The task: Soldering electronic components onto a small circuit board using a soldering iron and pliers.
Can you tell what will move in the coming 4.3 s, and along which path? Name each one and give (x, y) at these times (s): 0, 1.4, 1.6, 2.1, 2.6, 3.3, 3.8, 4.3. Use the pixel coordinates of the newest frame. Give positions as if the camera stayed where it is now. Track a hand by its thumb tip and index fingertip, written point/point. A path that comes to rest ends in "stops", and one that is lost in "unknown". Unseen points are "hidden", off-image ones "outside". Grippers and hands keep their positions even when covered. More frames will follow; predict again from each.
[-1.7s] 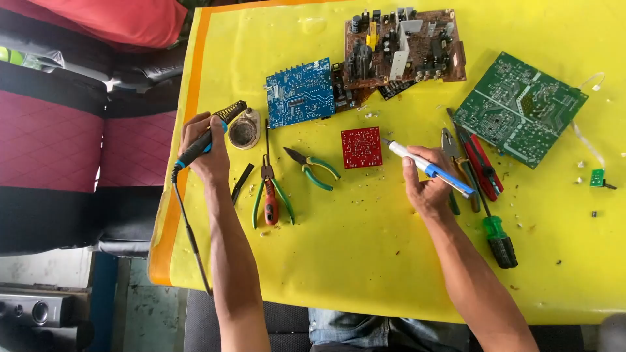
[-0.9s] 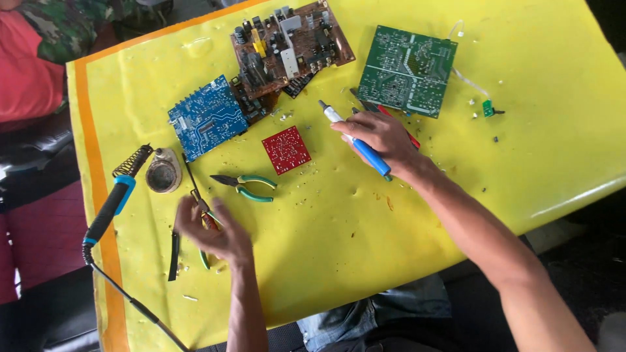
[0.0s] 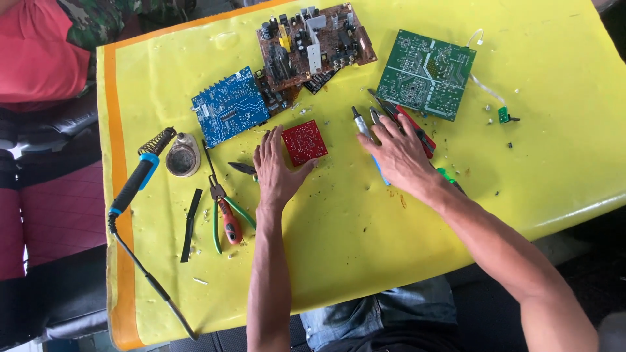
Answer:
small red circuit board: (304, 142) (317, 150) (317, 148) (317, 148) (318, 149) (319, 149) stops
left hand: (317, 164)/(280, 128) (304, 163)/(309, 152) (304, 173)/(310, 157) (310, 170)/(306, 163) (316, 168)/(307, 162) (312, 169)/(307, 162) (305, 161)/(303, 156) (305, 157)/(300, 153)
right hand: (384, 151)/(363, 140) (336, 158)/(325, 158) (334, 165)/(328, 162) (337, 159)/(333, 154) (338, 158)/(332, 149) (345, 159)/(334, 149) (335, 166)/(333, 159) (329, 152)/(325, 139)

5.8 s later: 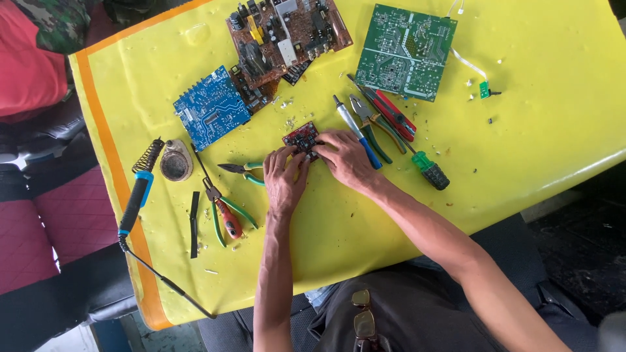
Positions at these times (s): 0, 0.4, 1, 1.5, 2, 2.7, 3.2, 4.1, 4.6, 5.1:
red utility knife: (390, 112) (390, 112) (390, 109) (402, 106) (400, 123) (352, 157) (356, 163) (357, 165) (351, 158) (321, 157)
green and yellow cutting pliers: (247, 171) (247, 171) (247, 171) (247, 171) (247, 171) (258, 175) (253, 178) (272, 177) (282, 181) (274, 183)
left hand: (306, 160)/(303, 156) (308, 159)/(304, 151) (299, 166)/(283, 154) (292, 169)/(272, 155) (276, 193)/(250, 173) (267, 187)/(257, 164) (261, 184)/(242, 158) (281, 167)/(277, 166) (292, 170)/(290, 173) (281, 170)/(279, 172)
right hand: (320, 153)/(317, 150) (322, 152)/(316, 149) (398, 122)/(400, 107) (407, 118)/(410, 103) (405, 137)/(409, 119) (352, 171)/(356, 151) (353, 171)/(356, 154) (348, 170)/(359, 163) (342, 167)/(341, 151) (319, 166)/(314, 155)

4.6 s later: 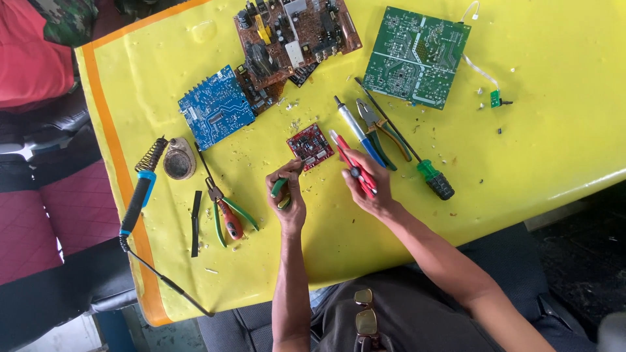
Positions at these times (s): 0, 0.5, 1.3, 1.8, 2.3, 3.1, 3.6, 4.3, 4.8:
red utility knife: (354, 163) (324, 159) (334, 170) (344, 182) stops
green and yellow cutting pliers: (284, 185) (275, 186) (283, 186) (292, 194) (299, 197) (306, 195) (307, 195) (301, 194) (299, 194)
left hand: (294, 174)/(292, 176) (283, 174)/(281, 175) (298, 175)/(289, 169) (304, 183)/(298, 179) (309, 184)/(305, 182) (314, 183)/(310, 181) (315, 183)/(310, 180) (309, 181)/(304, 180) (307, 181)/(302, 179)
right hand: (345, 172)/(345, 156) (322, 168)/(317, 158) (320, 174)/(326, 167) (334, 177)/(330, 167) stops

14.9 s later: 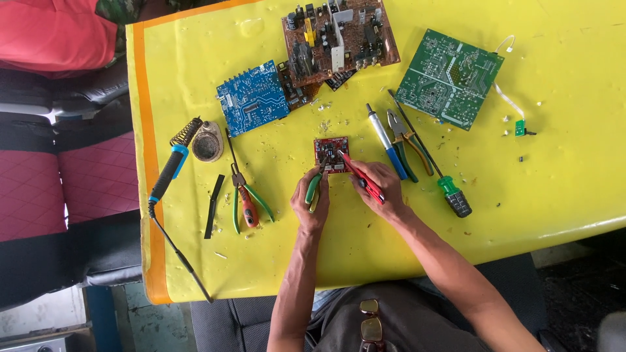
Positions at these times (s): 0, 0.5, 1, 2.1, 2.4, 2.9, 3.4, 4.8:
red utility knife: (363, 179) (367, 164) (357, 152) (362, 176) stops
right hand: (352, 177)/(351, 164) (353, 164)/(357, 148) (342, 153)/(343, 135) (349, 174)/(348, 160) stops

